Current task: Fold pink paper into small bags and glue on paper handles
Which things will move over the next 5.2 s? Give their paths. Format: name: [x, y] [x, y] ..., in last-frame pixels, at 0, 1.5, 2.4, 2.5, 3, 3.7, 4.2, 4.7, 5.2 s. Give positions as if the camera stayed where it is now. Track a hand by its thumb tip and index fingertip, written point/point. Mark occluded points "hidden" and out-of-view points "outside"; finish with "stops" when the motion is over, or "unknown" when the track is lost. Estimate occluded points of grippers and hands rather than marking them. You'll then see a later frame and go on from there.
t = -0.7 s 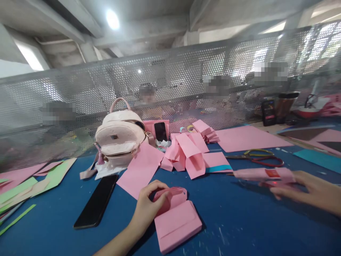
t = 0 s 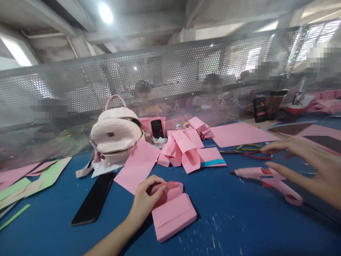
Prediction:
folded pink paper bag: [172, 210] [173, 215] [168, 218] stops
left hand: [164, 185]/[166, 186] [165, 195]/[169, 193] [167, 193]/[161, 200] [168, 194]/[160, 200] [166, 195]/[162, 200] [166, 196]/[163, 201] [165, 192]/[167, 186] [168, 193]/[171, 195] [168, 192]/[172, 196]
right hand: [265, 165]/[263, 153] [181, 191]/[179, 191] [182, 187]/[177, 188] [183, 187]/[178, 188] [184, 193]/[174, 196] [184, 189]/[175, 193] [179, 186]/[178, 187] [178, 190]/[177, 192] [177, 192]/[176, 194]

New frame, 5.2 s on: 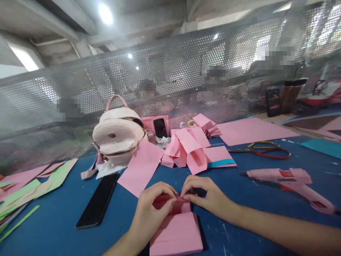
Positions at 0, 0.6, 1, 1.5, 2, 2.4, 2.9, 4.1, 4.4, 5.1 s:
left hand: [172, 197]/[176, 201] [171, 194]/[172, 198] [171, 194]/[173, 196] [171, 195]/[173, 194] [174, 198]/[177, 200] [175, 201]/[179, 202] [175, 200]/[180, 204] [177, 204]/[182, 206] [174, 201]/[181, 203] [176, 201]/[182, 203]
right hand: [182, 197]/[181, 199] [181, 201]/[181, 197] [181, 199]/[182, 199] [182, 199]/[182, 199] [183, 200]/[184, 201] [183, 200]/[184, 202] [184, 199]/[184, 201] [186, 202]/[185, 204] [189, 204]/[184, 203] [186, 202]/[184, 202]

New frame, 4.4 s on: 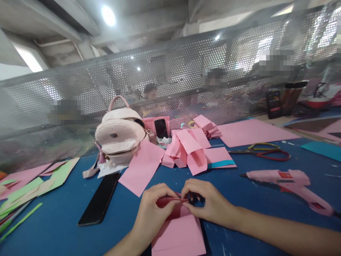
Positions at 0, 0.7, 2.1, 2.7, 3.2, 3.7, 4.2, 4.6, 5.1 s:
left hand: [174, 200]/[181, 203] [176, 200]/[183, 203] [176, 202]/[182, 207] [179, 204]/[184, 206] [184, 207]/[184, 205] [183, 206]/[185, 210] [180, 202]/[184, 205] [173, 197]/[179, 200] [174, 199]/[180, 202]
right hand: [189, 204]/[184, 202] [186, 201]/[184, 201] [182, 209]/[184, 210] [181, 210]/[185, 212] [182, 213]/[186, 215] [181, 213]/[188, 215] [181, 209]/[185, 211] [183, 200]/[184, 201] [186, 201]/[186, 204]

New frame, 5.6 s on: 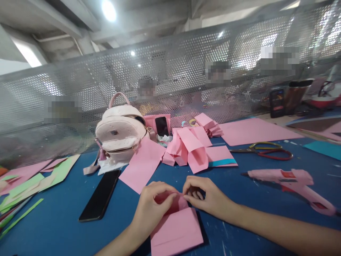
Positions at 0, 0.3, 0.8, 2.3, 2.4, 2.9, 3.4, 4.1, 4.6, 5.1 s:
folded pink paper bag: [176, 223] [175, 221] [177, 222] [177, 217] [178, 217] [178, 214] [178, 217] stops
left hand: [175, 192]/[181, 196] [172, 190]/[178, 195] [172, 188]/[175, 195] stops

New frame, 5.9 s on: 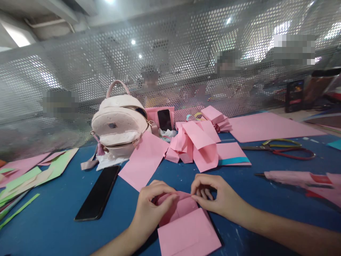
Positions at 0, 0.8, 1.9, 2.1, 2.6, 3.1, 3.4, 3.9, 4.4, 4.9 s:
right hand: [194, 197]/[193, 198] [195, 199]/[196, 200] [193, 195]/[192, 196] [192, 194]/[193, 197] [191, 191]/[195, 197] [192, 190]/[196, 195] [191, 188]/[194, 194] [190, 194]/[193, 197] [191, 187]/[196, 191] [192, 185]/[200, 194]

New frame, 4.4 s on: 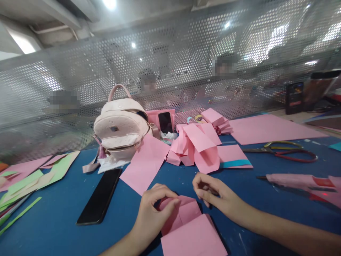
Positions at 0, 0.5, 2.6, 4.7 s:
folded pink paper bag: [190, 230] [190, 230] [184, 236] [188, 219]
left hand: [178, 197]/[180, 204] [178, 198]/[180, 205] [184, 208]/[184, 190] [167, 191]/[163, 193]

